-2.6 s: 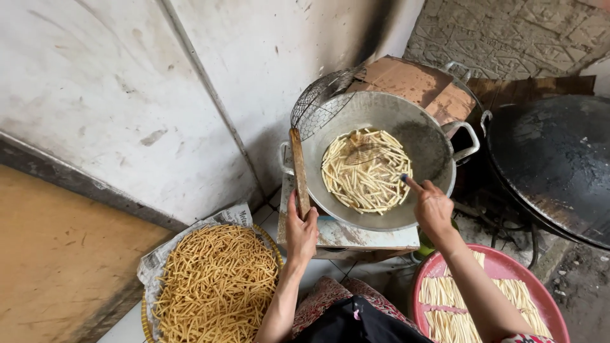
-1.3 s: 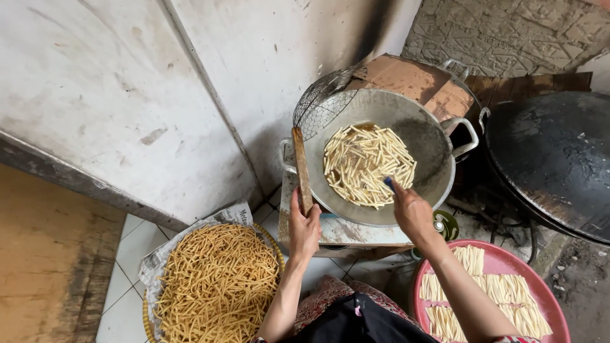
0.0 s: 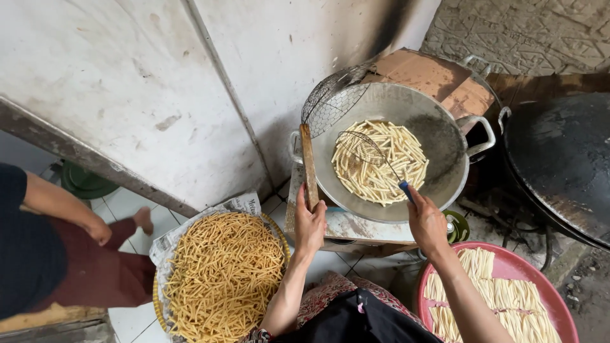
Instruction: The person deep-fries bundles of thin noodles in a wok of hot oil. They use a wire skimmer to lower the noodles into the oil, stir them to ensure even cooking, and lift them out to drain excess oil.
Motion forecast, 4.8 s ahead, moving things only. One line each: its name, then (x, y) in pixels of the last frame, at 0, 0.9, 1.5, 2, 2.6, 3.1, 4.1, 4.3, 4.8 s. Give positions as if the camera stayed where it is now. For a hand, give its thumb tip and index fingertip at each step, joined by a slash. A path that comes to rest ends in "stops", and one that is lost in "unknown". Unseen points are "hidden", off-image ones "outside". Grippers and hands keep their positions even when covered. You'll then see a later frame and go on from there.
large wire strainer with wooden handle: (311, 121) (321, 123) (327, 120) (332, 129) (324, 141) (334, 136) (335, 132) (326, 128) (313, 116)
small wire skimmer with blue handle: (387, 165) (440, 165) (454, 167) (395, 179) (396, 186) (393, 193) (411, 166) (409, 165) (374, 176)
left hand: (322, 202)/(306, 187) (329, 202)/(314, 186) (336, 191)/(318, 166) (333, 196)/(321, 177) (313, 224)/(301, 199) (323, 223)/(307, 194) (328, 220)/(312, 193) (325, 213)/(309, 192) (320, 200)/(306, 181)
right hand: (409, 205)/(406, 188) (443, 198)/(446, 184) (460, 182)/(463, 177) (411, 193)/(412, 187) (417, 235)/(416, 214) (424, 244)/(422, 219) (427, 211)/(426, 192) (419, 204)/(420, 187) (395, 220)/(394, 201)

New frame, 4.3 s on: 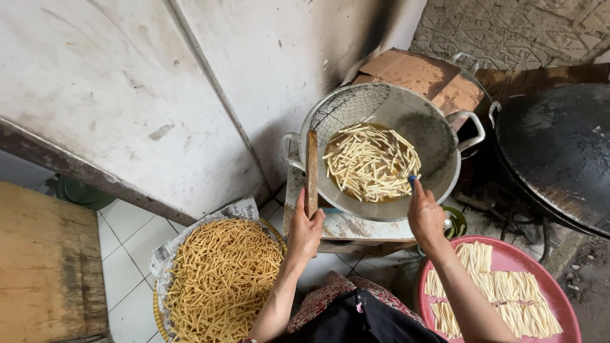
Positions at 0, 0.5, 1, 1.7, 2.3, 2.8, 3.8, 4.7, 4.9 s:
large wire strainer with wooden handle: (318, 129) (305, 118) (315, 115) (347, 131) (373, 138) (378, 132) (324, 137) (299, 132) (300, 132)
small wire skimmer with blue handle: (402, 162) (368, 175) (409, 179) (382, 163) (401, 168) (408, 157) (383, 160) (402, 149) (387, 159)
left hand: (320, 213)/(304, 193) (315, 200)/(300, 182) (323, 195)/(311, 179) (341, 201)/(344, 199) (365, 217)/(367, 207) (374, 208)/(380, 200) (339, 210)/(339, 202) (308, 199)/(308, 193) (306, 198)/(308, 192)
right hand: (414, 201)/(415, 184) (391, 217)/(389, 198) (421, 210)/(419, 203) (401, 195)/(396, 196) (416, 203)/(414, 205) (427, 193)/(421, 191) (407, 190)/(404, 173) (422, 184)/(419, 164) (404, 192)/(399, 173)

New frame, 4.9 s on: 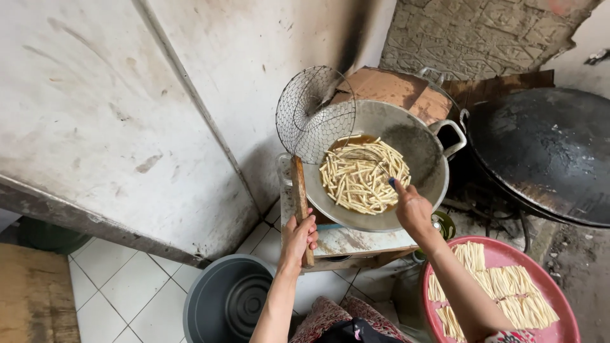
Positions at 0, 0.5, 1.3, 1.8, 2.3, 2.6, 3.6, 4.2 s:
large wire strainer with wooden handle: (299, 152) (296, 152) (294, 149) (285, 148) (287, 146) (294, 146) (309, 153) (311, 138)
small wire skimmer with blue handle: (381, 171) (409, 172) (396, 191) (371, 178) (374, 193) (365, 197) (375, 174) (380, 189)
left hand: (313, 216)/(312, 210) (310, 218)/(308, 211) (309, 214)/(306, 208) (305, 211)/(301, 206) (306, 209)/(303, 204) (310, 208)/(307, 205) (333, 216)/(329, 214) (332, 210)/(328, 209)
right hand: (402, 201)/(394, 183) (419, 198)/(421, 183) (410, 199)/(409, 208) (382, 205)/(381, 194) (389, 235)/(392, 215) (386, 239)/(387, 219) (394, 220)/(397, 198) (405, 222)/(405, 204)

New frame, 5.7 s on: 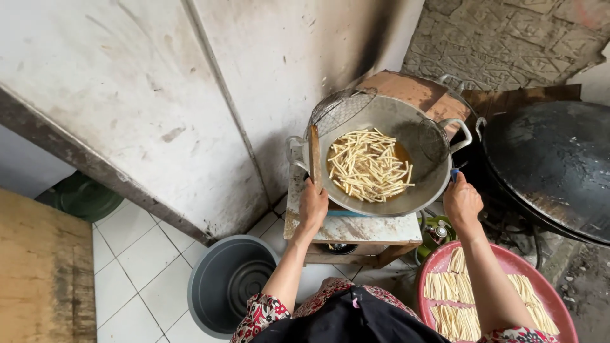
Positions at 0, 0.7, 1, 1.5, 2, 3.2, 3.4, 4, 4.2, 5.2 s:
large wire strainer with wooden handle: (318, 124) (330, 136) (325, 125) (323, 122) (319, 119) (302, 120) (309, 124) (316, 125) (323, 133) (325, 136)
small wire skimmer with blue handle: (445, 162) (381, 179) (385, 175) (374, 182) (369, 174) (404, 137) (402, 142) (435, 158) (409, 180) (385, 181)
left hand: (327, 192)/(316, 183) (333, 198)/(324, 193) (322, 193)/(315, 189) (319, 194)/(300, 182) (318, 191)/(310, 184) (309, 187)/(299, 183) (313, 190)/(304, 186) (322, 186)/(314, 182) (328, 193)/(321, 191) (313, 205)/(307, 201)
right hand: (451, 182)/(458, 174) (394, 191)/(391, 198) (394, 198)/(395, 188) (393, 218)/(391, 197) (400, 222)/(389, 199) (416, 171)/(417, 154) (419, 170)/(417, 153) (438, 174)/(448, 175) (417, 194)/(417, 195) (403, 217)/(404, 199)

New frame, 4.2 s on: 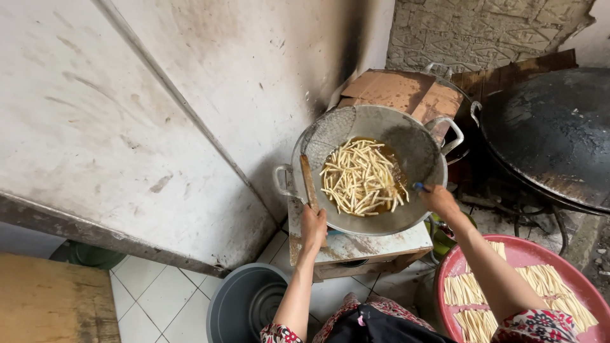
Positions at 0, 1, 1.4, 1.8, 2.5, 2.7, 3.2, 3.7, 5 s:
large wire strainer with wooden handle: (308, 152) (307, 158) (300, 166) (298, 160) (303, 146) (304, 146) (297, 143) (293, 141) (318, 157)
small wire skimmer with blue handle: (406, 183) (377, 193) (372, 200) (373, 208) (387, 181) (380, 166) (385, 163) (367, 188) (394, 192)
left hand: (323, 213)/(317, 210) (306, 232)/(301, 227) (298, 245)/(290, 235) (298, 240)/(291, 230) (308, 224)/(298, 214) (315, 224)/(298, 213) (310, 219)/(292, 208) (309, 217)/(294, 207) (333, 218)/(327, 214)
right hand: (415, 196)/(417, 197) (401, 229)/(400, 209) (405, 245)/(399, 223) (408, 245)/(397, 225) (410, 217)/(402, 198) (404, 203)/(398, 182) (405, 197)/(402, 179) (398, 217)/(389, 200) (404, 204)/(404, 205)

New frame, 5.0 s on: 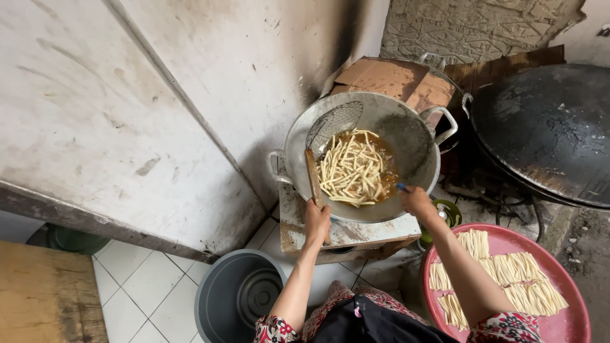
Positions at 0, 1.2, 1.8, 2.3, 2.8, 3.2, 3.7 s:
large wire strainer with wooden handle: (314, 145) (312, 121) (318, 122) (328, 130) (316, 129) (301, 132) (286, 135)
small wire skimmer with blue handle: (388, 182) (382, 146) (382, 152) (374, 158) (407, 149) (413, 160) (363, 161)
left hand: (328, 206)/(322, 203) (324, 194)/(317, 188) (331, 201)/(316, 189) (336, 211)/(320, 195) (327, 207)/(311, 193) (316, 208)/(306, 199) (307, 207)/(299, 201)
right hand: (397, 194)/(398, 194) (396, 180)/(399, 163) (402, 190)/(399, 169) (394, 191)/(389, 172) (416, 180)/(417, 163) (420, 171)/(425, 166) (379, 183)/(381, 173)

